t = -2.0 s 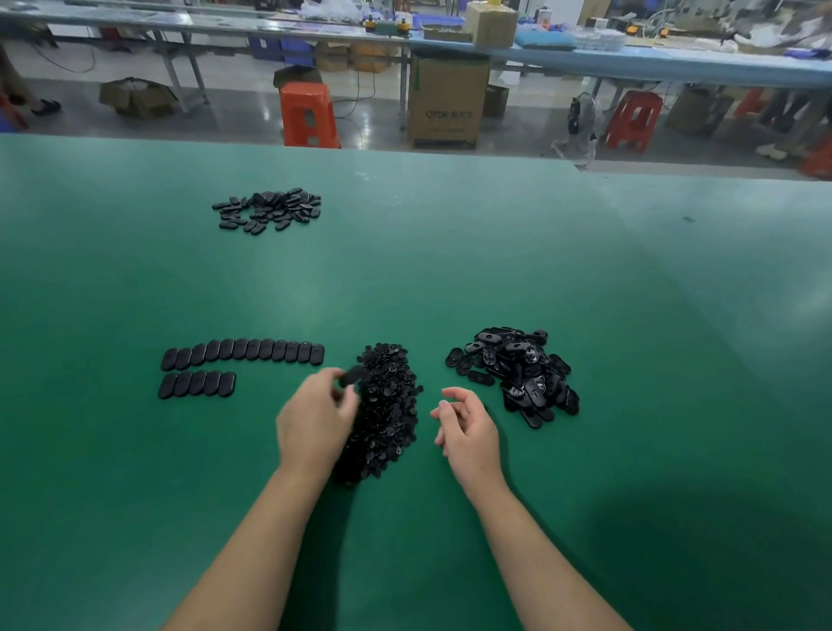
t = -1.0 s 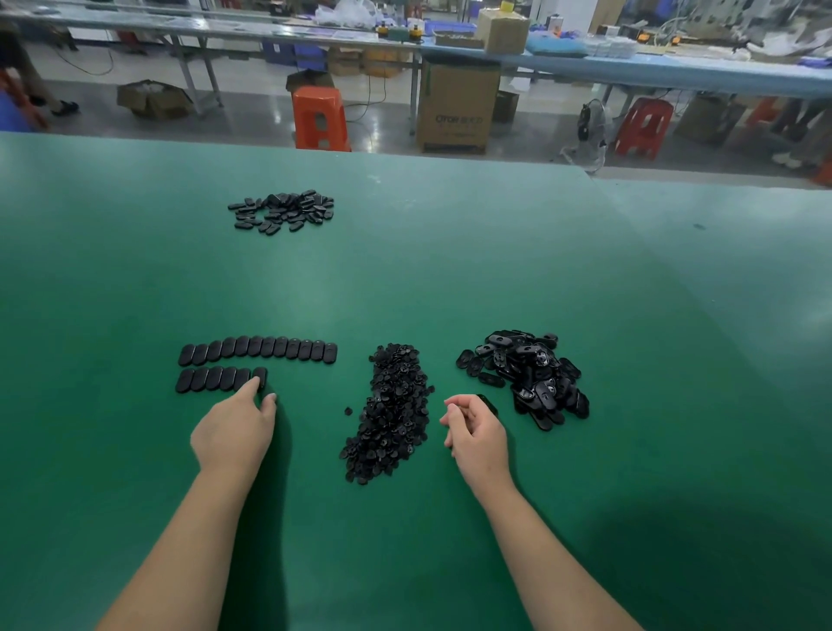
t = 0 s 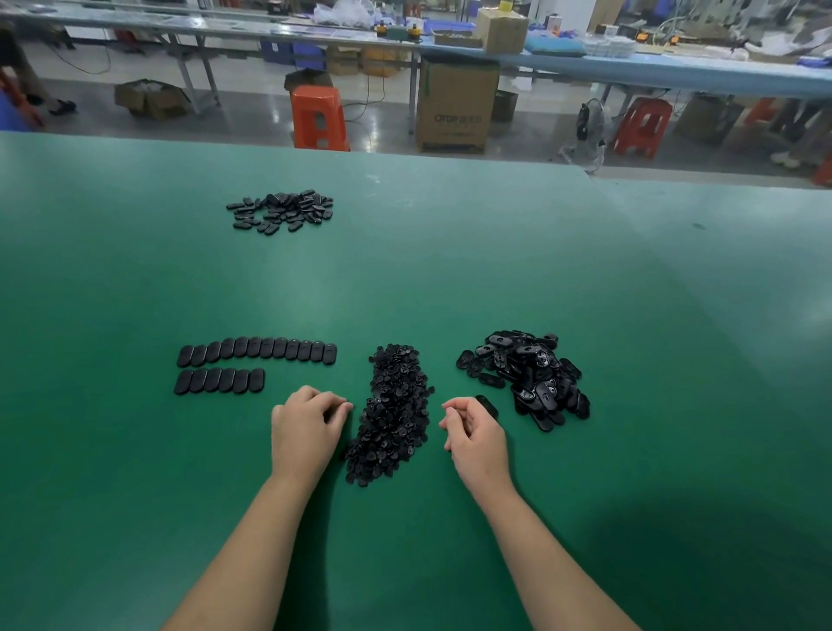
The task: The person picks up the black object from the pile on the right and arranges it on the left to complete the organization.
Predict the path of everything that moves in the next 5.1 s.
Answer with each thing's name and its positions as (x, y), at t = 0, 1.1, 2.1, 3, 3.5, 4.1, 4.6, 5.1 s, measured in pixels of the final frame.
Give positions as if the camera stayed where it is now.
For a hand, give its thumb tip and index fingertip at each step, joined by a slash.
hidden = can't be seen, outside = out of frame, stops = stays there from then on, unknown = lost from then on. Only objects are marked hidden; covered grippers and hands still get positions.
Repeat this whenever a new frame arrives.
black oval plastic shell: (487, 407) (475, 407) (447, 403) (446, 407) (438, 408) (442, 412) (437, 409) (444, 409)
tiny black plastic button: (348, 406) (347, 402) (336, 395) (332, 392) (385, 391) (435, 406) hidden hidden
left hand: (347, 403)/(343, 404) (342, 408)/(342, 408) (331, 403)/(335, 392) (327, 398)/(332, 395) (382, 396)/(386, 395) (428, 408)/(434, 410) (432, 410)/(427, 397) (436, 411)/(438, 410)
right hand: (450, 412)/(441, 414) (480, 409)/(476, 401) (451, 416)/(448, 394) (450, 416)/(443, 406) (444, 422)/(438, 408) (441, 422)/(436, 411) (446, 424)/(438, 413) (448, 416)/(442, 413)

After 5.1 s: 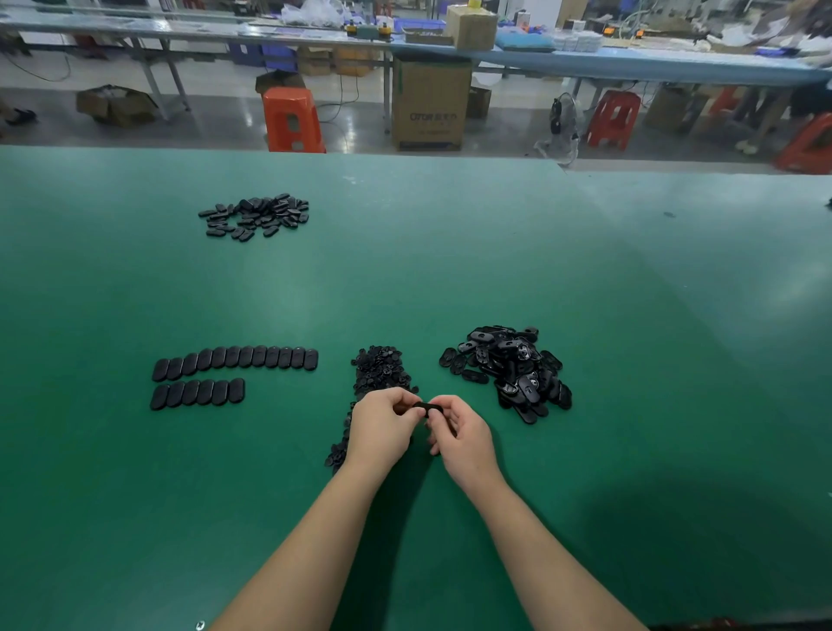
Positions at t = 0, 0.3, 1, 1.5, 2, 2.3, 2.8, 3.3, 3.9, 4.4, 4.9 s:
black oval plastic shell: (428, 407) (427, 410) (429, 412) (432, 410) (423, 407) (310, 392) (281, 397) (250, 390) stops
left hand: (420, 410)/(422, 409) (416, 411)/(417, 412) (417, 417)/(416, 423) (419, 414)/(424, 417) (410, 412)/(418, 399) (308, 397)/(304, 394) (278, 408)/(277, 398) (246, 403)/(244, 387) (319, 405)/(320, 402) (345, 407)/(340, 407) (328, 408)/(333, 408)

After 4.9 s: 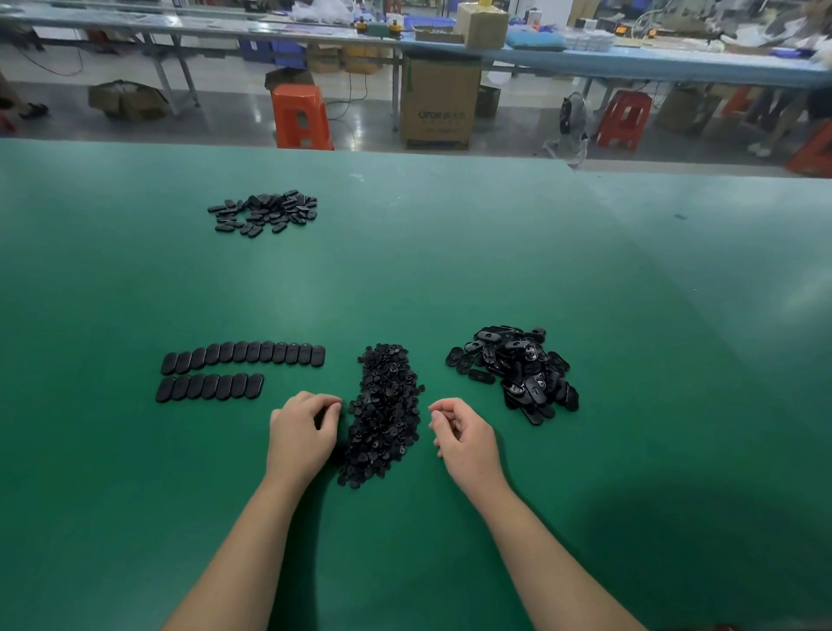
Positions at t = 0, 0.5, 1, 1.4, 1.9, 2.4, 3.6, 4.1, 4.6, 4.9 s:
black oval plastic shell: hidden (481, 376) (477, 378) (464, 393) (452, 386) (438, 402) (438, 402) (432, 398) (441, 402) (442, 402)
tiny black plastic button: (341, 402) (336, 400) (333, 397) (333, 397) (335, 395) (334, 393) (431, 396) hidden hidden hidden
left hand: (335, 404)/(340, 405) (332, 402)/(332, 410) (328, 401)/(331, 401) (327, 400)/(330, 397) (325, 400)/(330, 394) (329, 400)/(331, 390) (423, 403)/(427, 403) (428, 401)/(424, 390) (439, 404)/(437, 402) (433, 405)/(436, 403)
right hand: (436, 415)/(428, 416) (434, 416)/(426, 416) (460, 393)/(471, 373) (460, 403)/(468, 379) (460, 399)/(456, 378) (442, 412)/(439, 403) (439, 411)/(435, 399) (439, 412)/(434, 401) (442, 407)/(438, 404) (445, 408)/(439, 406)

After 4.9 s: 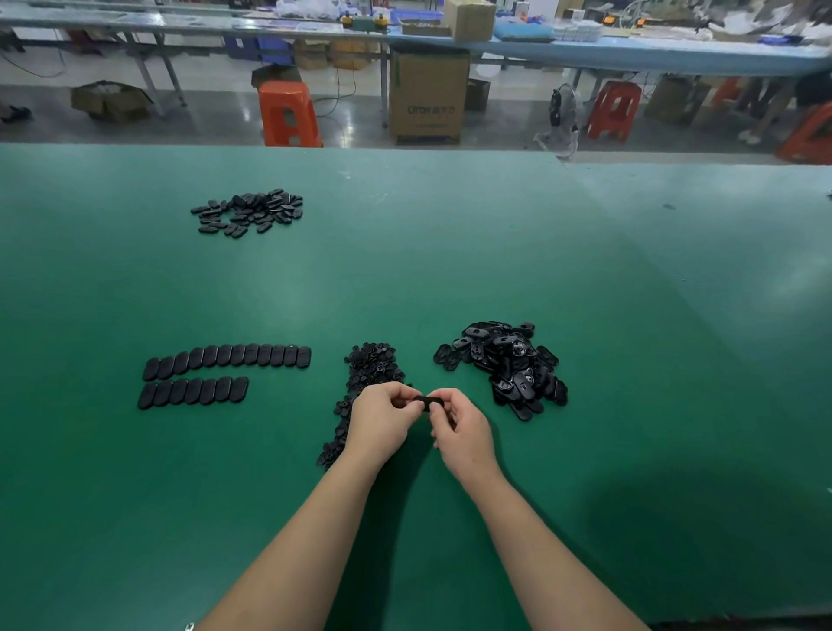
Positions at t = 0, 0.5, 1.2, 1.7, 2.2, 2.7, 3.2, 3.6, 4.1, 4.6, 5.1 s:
black oval plastic shell: (429, 401) (431, 402) (434, 402) (318, 382) (278, 394) (261, 388) (255, 388) stops
left hand: (420, 403)/(423, 401) (422, 405)/(420, 408) (421, 408)/(428, 401) (318, 387)/(311, 385) (280, 406)/(269, 393) (271, 401)/(252, 384) (265, 403)/(247, 386) (277, 402)/(277, 388) (338, 397)/(330, 395) (327, 401)/(326, 407) (320, 398)/(320, 393)
right hand: (432, 406)/(426, 404) (430, 407)/(424, 404) (435, 402)/(432, 403) (436, 402)/(428, 400) (435, 402)/(426, 406) (433, 403)/(425, 408) (433, 404)/(423, 409) (432, 403)/(423, 410) (432, 405)/(422, 410) (428, 407)/(420, 407) (497, 381)/(504, 365)

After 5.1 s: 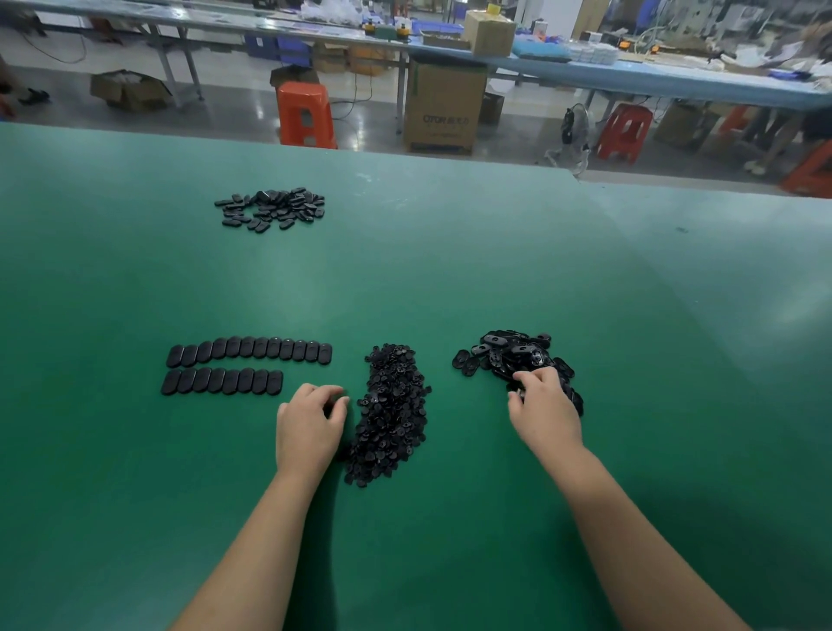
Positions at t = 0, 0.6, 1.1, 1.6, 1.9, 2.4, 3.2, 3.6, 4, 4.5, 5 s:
black oval plastic shell: hidden (529, 385) (472, 393) (470, 394) (463, 397) stops
black oval plastic shell: hidden hidden hidden hidden hidden hidden (536, 393) (525, 382) (469, 385) (452, 400) (450, 408)
right hand: (515, 390)/(521, 375) (524, 379)/(524, 384) (479, 402)/(472, 388) (471, 401)/(467, 397) (463, 401)/(460, 401) (482, 417)/(471, 395) (523, 392)/(529, 392) (516, 380)/(522, 384) (472, 400)/(470, 388) (455, 408)/(451, 396) (454, 415)/(443, 401)

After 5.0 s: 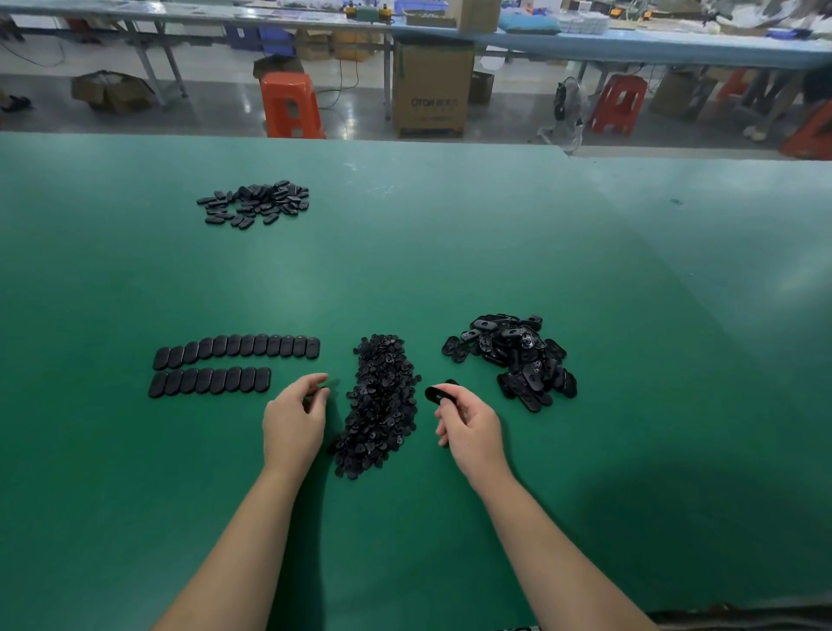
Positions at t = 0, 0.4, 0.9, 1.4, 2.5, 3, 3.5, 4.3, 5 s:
tiny black plastic button: (326, 384) (329, 386) (329, 386) (346, 378) (425, 391) hidden hidden hidden hidden
left hand: (322, 392)/(326, 379) (322, 393)/(330, 390) (320, 393)/(328, 387) (342, 381)/(343, 379) (416, 395)/(424, 396) (423, 400)/(418, 394) (430, 404)/(418, 400) (428, 400)/(431, 401) (430, 401)/(440, 397)

